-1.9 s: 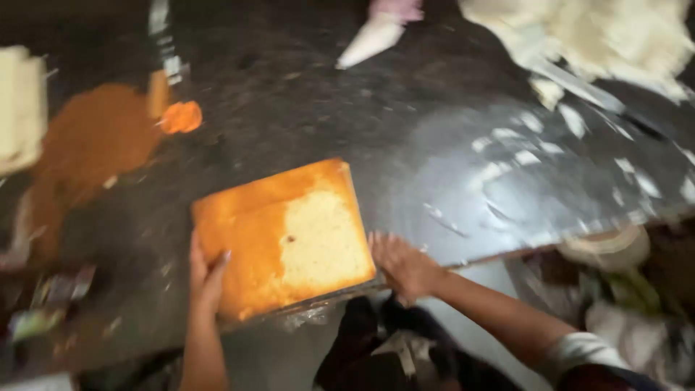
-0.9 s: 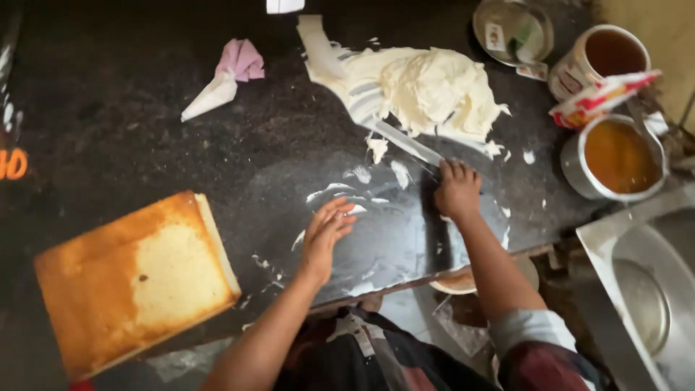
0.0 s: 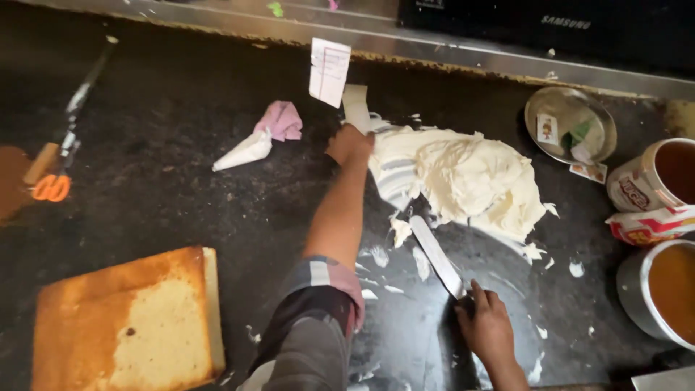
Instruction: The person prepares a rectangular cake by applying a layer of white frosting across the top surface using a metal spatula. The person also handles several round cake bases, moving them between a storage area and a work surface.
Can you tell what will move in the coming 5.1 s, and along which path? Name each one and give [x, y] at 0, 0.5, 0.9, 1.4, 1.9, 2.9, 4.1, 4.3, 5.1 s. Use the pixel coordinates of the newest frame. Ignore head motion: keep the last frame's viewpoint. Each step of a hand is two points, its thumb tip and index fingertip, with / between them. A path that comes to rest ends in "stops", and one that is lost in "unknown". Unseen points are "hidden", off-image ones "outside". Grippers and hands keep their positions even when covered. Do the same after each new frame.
rectangular sponge cake: [128, 326] [128, 326] [128, 326] [128, 326] [128, 326] [128, 326] [128, 326] [128, 326] [324, 258]
metal spatula with black handle: [447, 272] [434, 221] stops
white plastic scraper: [356, 110] [360, 115] [357, 111] [346, 99] [335, 104] [81, 328] hidden hidden hidden
left hand: [372, 131]/[349, 126] [372, 136]/[355, 140] [371, 129]/[351, 131] [373, 125]/[341, 95] [322, 123]/[323, 119] [136, 352]/[95, 359] [98, 356]/[43, 346] [155, 270]/[156, 238] [247, 249]/[221, 225]
right hand: [457, 306]/[473, 279] [465, 279]/[484, 258] [457, 272]/[471, 250] [462, 282]/[480, 263] [464, 280]/[481, 263] [113, 332]/[91, 321] [99, 340]/[73, 326] [146, 318]/[123, 264] [290, 318]/[298, 298]

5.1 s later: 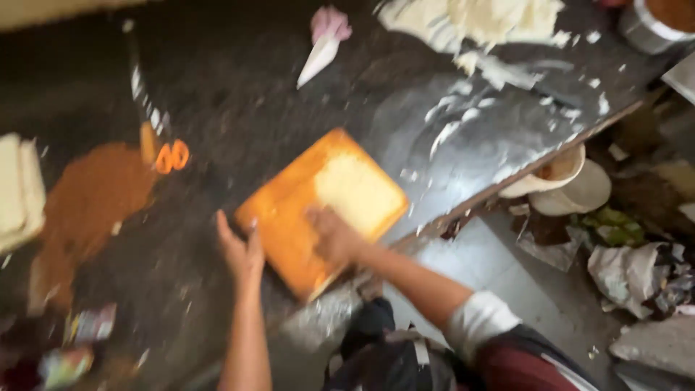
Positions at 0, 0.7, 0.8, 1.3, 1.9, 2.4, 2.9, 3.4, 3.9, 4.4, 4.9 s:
rectangular sponge cake: [323, 214] [242, 250] [243, 245] [254, 262] [236, 310] [222, 275] [320, 232] [311, 228] stops
metal spatula with black handle: [527, 83] [453, 114] [454, 103] [462, 95] [429, 176] [419, 140] [467, 194] [341, 192] [330, 211] [362, 132] [492, 98]
left hand: [254, 223]/[220, 213] [284, 218]/[245, 208] [288, 220]/[248, 215] [292, 240]/[254, 237] [289, 252]/[252, 252] [277, 259]/[250, 251] [294, 284]/[281, 290] [319, 303]/[312, 299] [302, 302]/[287, 293] [288, 293]/[270, 282] [362, 260]/[355, 246]
right hand: [318, 262]/[316, 246] [471, 138]/[464, 127] [475, 130]/[462, 117] [468, 116]/[458, 98] [461, 197]/[440, 185] [436, 172]/[434, 161] [478, 199]/[470, 204] [375, 201]/[362, 191] [370, 206]/[379, 199] [398, 152]/[396, 142] [506, 125]/[510, 115]

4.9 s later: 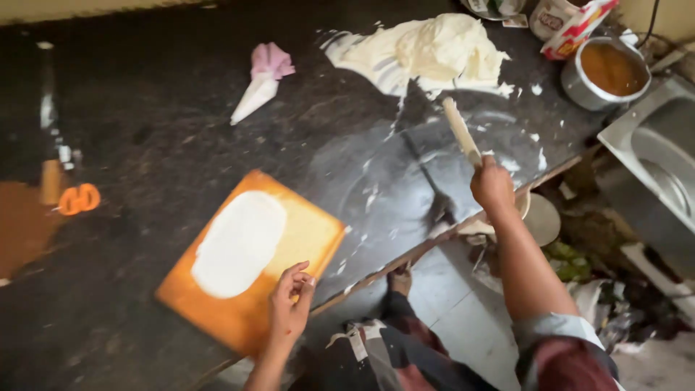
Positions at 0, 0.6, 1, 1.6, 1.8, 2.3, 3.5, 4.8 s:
rectangular sponge cake: [250, 264] [250, 264] [250, 264] [250, 264] [250, 264] [250, 264] [331, 207] [313, 194]
metal spatula with black handle: [469, 147] [449, 126] [463, 132] [369, 201] [363, 220] [366, 225] [416, 183] [369, 229]
left hand: [310, 284]/[306, 267] [355, 282]/[347, 268] [348, 296]/[335, 279] [266, 319]/[248, 308] [254, 316]/[237, 304] [242, 305]/[228, 292] [247, 218]/[248, 227] [217, 263]/[218, 254]
right hand: [477, 170]/[482, 161] [444, 109]/[443, 120] [460, 125]/[459, 136] [387, 224]/[375, 210] [385, 228]/[374, 216] [378, 231]/[378, 221] [404, 200]/[408, 193] [389, 238]/[383, 228]

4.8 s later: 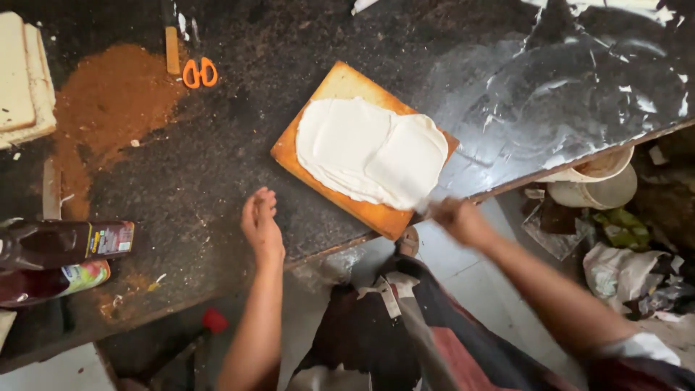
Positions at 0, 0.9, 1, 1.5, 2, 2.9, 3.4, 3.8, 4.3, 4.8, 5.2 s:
rectangular sponge cake: [365, 150] [366, 189] [350, 194] [351, 222] [351, 222] [385, 191] [363, 182] [363, 182] [363, 182] [391, 178] [389, 166]
metal spatula with black handle: [415, 199] [450, 90] [436, 119] [374, 239] [424, 215] [471, 147] [411, 231] [403, 238] [439, 211] [504, 141] [427, 196]
left hand: [262, 197]/[265, 189] [297, 267]/[313, 257] [282, 270]/[305, 264] [297, 261]/[316, 258] [295, 256]/[304, 250] [343, 265]/[348, 255] [346, 257]/[352, 251] [343, 256]/[358, 251] [249, 210]/[248, 197] [291, 190]/[292, 178] [322, 243]/[340, 235]
right hand: [434, 213]/[430, 202] [450, 120]/[455, 108] [447, 148]/[458, 145] [401, 263]/[391, 246] [437, 229]/[428, 221] [475, 175]/[481, 157] [433, 258]/[428, 246] [421, 262]/[413, 244] [454, 226]/[439, 210] [492, 153]/[493, 145] [445, 217]/[445, 214]

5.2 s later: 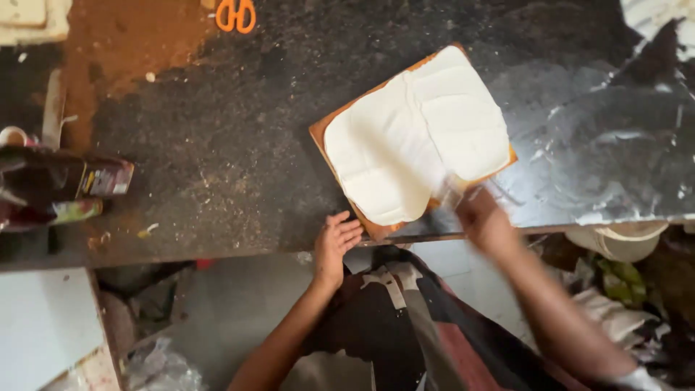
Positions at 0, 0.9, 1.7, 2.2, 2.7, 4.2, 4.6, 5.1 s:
rectangular sponge cake: [413, 141] [418, 156] [418, 156] [418, 156] [426, 180] [389, 173] [414, 166] [397, 187]
metal spatula with black handle: [443, 182] [463, 161] [428, 198] [491, 149] [502, 121] [497, 189] [524, 114] [481, 186]
left hand: [328, 219]/[347, 213] [293, 232]/[308, 223] [304, 215]/[317, 207] [289, 165]/[291, 155] [302, 203]/[299, 191] [270, 129]/[300, 131] [296, 219]/[290, 199] [328, 255]/[314, 232]
right hand: [459, 206]/[459, 203] [476, 189]/[472, 170] [441, 221]/[438, 215] [485, 185]/[504, 168] [479, 138]/[480, 130] [477, 200]/[486, 188] [512, 125]/[513, 109] [490, 224]/[494, 203]

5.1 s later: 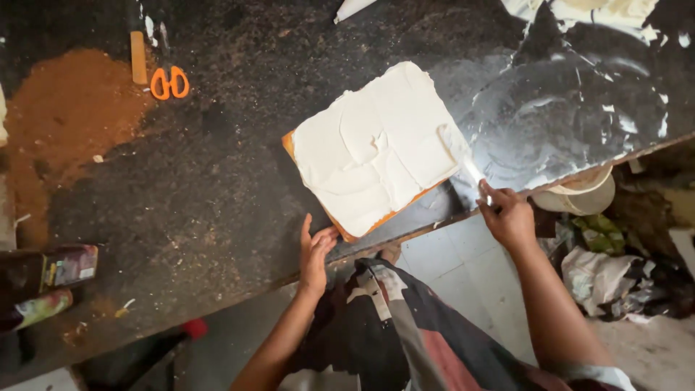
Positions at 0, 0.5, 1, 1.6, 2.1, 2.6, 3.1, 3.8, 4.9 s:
rectangular sponge cake: [375, 151] [375, 151] [375, 151] [375, 151] [375, 151] [375, 151] [375, 151] [375, 151] [334, 170]
metal spatula with black handle: [469, 166] [454, 153] [441, 160] [394, 189] [401, 182] [412, 201] [422, 175] [493, 122] [461, 102]
left hand: [322, 236]/[309, 216] [333, 224]/[323, 207] [335, 222]/[328, 204] [338, 213]/[336, 195] [322, 227]/[325, 207] [290, 256]/[295, 237] [304, 249]/[310, 231] [263, 204]/[258, 199] [286, 247]/[283, 233]
right hand: [479, 202]/[482, 182] [461, 180]/[465, 163] [446, 195]/[444, 180] [407, 219]/[402, 197] [419, 213]/[413, 193] [411, 224]/[410, 214] [429, 198]/[428, 182] [496, 158]/[502, 139] [447, 106]/[456, 102]

